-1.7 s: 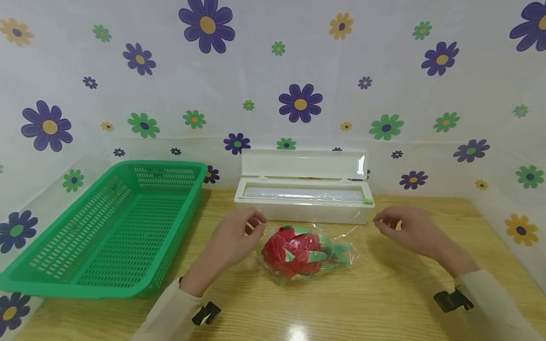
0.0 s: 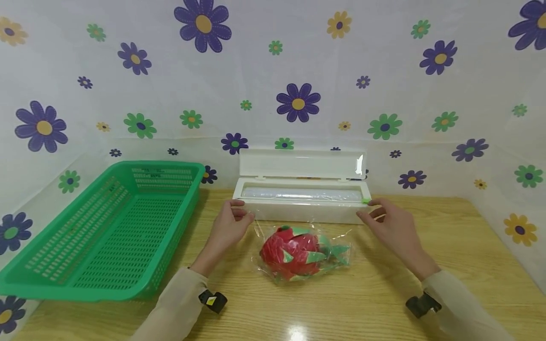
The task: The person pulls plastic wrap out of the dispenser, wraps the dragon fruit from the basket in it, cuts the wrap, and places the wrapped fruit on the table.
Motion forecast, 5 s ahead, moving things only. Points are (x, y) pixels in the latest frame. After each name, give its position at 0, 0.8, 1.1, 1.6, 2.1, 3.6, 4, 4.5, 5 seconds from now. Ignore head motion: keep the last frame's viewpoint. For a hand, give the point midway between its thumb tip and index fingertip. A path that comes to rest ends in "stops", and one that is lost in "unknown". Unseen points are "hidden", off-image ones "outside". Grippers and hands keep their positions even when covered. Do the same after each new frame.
sheet of clear plastic wrap: (305, 242) (303, 240) (304, 240) (304, 241) (305, 242) (299, 251) (298, 251) stops
left hand: (242, 206) (244, 205) (248, 209) (254, 217) (279, 221) (283, 221) (278, 217) (275, 208) (273, 210)
right hand: (349, 207) (342, 210) (342, 212) (336, 208) (332, 205) (310, 247) (304, 240) (289, 241) (290, 238)

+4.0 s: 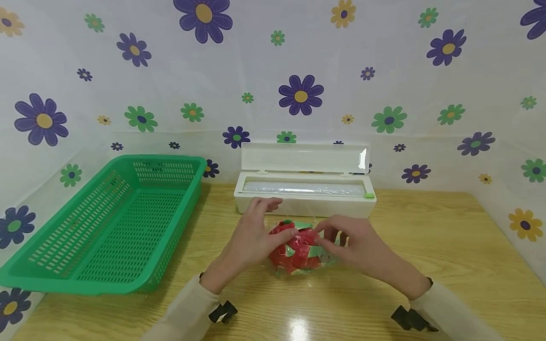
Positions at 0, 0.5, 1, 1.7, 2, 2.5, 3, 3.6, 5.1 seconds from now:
left hand: (280, 212) (276, 203) (275, 205) (276, 206) (278, 207) (272, 204) (258, 203) (255, 200) (261, 223)
right hand: (306, 235) (290, 236) (292, 233) (289, 225) (298, 220) (281, 239) (268, 251) (267, 248) (277, 252)

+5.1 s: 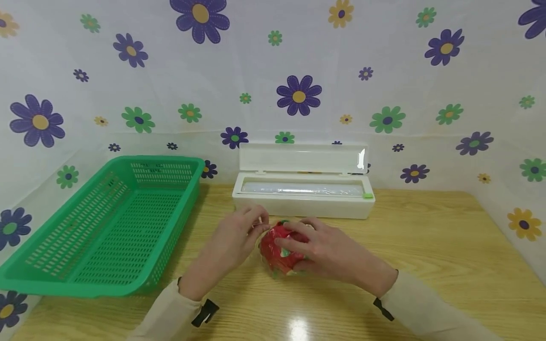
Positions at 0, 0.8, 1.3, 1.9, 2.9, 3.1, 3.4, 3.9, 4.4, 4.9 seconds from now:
left hand: (259, 224) (266, 236) (264, 236) (280, 248) (289, 245) (290, 243) (292, 242) (292, 242) (286, 239) (277, 219)
right hand: (276, 253) (275, 248) (277, 243) (289, 210) (284, 210) (287, 209) (287, 214) (292, 227) (294, 228) (287, 244)

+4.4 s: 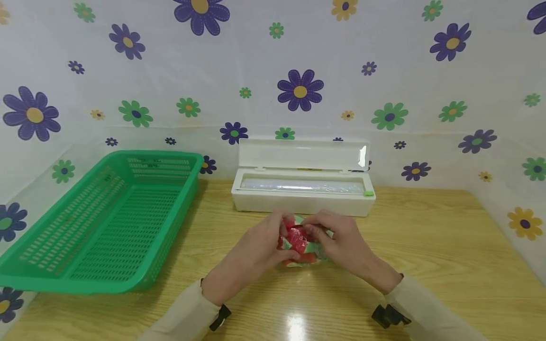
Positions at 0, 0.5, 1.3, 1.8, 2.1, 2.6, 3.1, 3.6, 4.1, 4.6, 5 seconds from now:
left hand: (286, 237) (276, 217) (276, 212) (275, 217) (274, 223) (272, 235) (272, 235) (279, 242) stops
right hand: (294, 226) (287, 242) (279, 246) (279, 242) (279, 240) (277, 238) (279, 225) (283, 227) (290, 230) (286, 238) (283, 236)

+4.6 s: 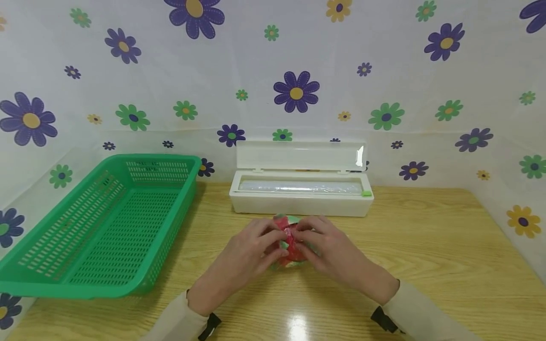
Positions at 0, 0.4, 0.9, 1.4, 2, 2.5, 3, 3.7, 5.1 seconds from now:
left hand: (278, 242) (279, 243) (264, 235) (269, 240) (269, 234) (272, 235) (273, 237) (274, 233) (262, 230)
right hand: (284, 239) (281, 237) (282, 241) (284, 243) (279, 245) (280, 238) (281, 240) (284, 235) (285, 218)

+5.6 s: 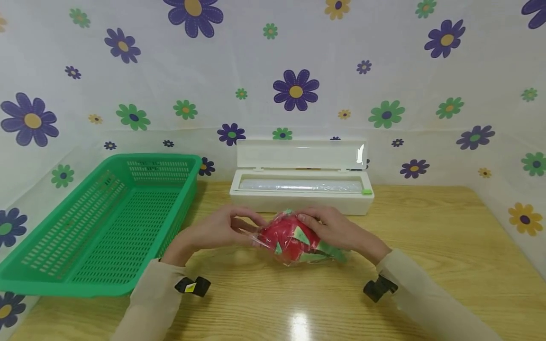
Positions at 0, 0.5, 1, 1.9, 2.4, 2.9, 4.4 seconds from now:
red and green dragon fruit: (296, 238) (296, 239) (297, 238) (300, 248) stops
sheet of clear plastic wrap: (294, 238) (296, 239) (297, 238) (302, 248) stops
left hand: (257, 230) (260, 223) (263, 227) (269, 230) (283, 240) (281, 237) (279, 236)
right hand: (287, 216) (287, 217) (287, 215) (301, 219) (332, 246) (332, 247) (326, 239)

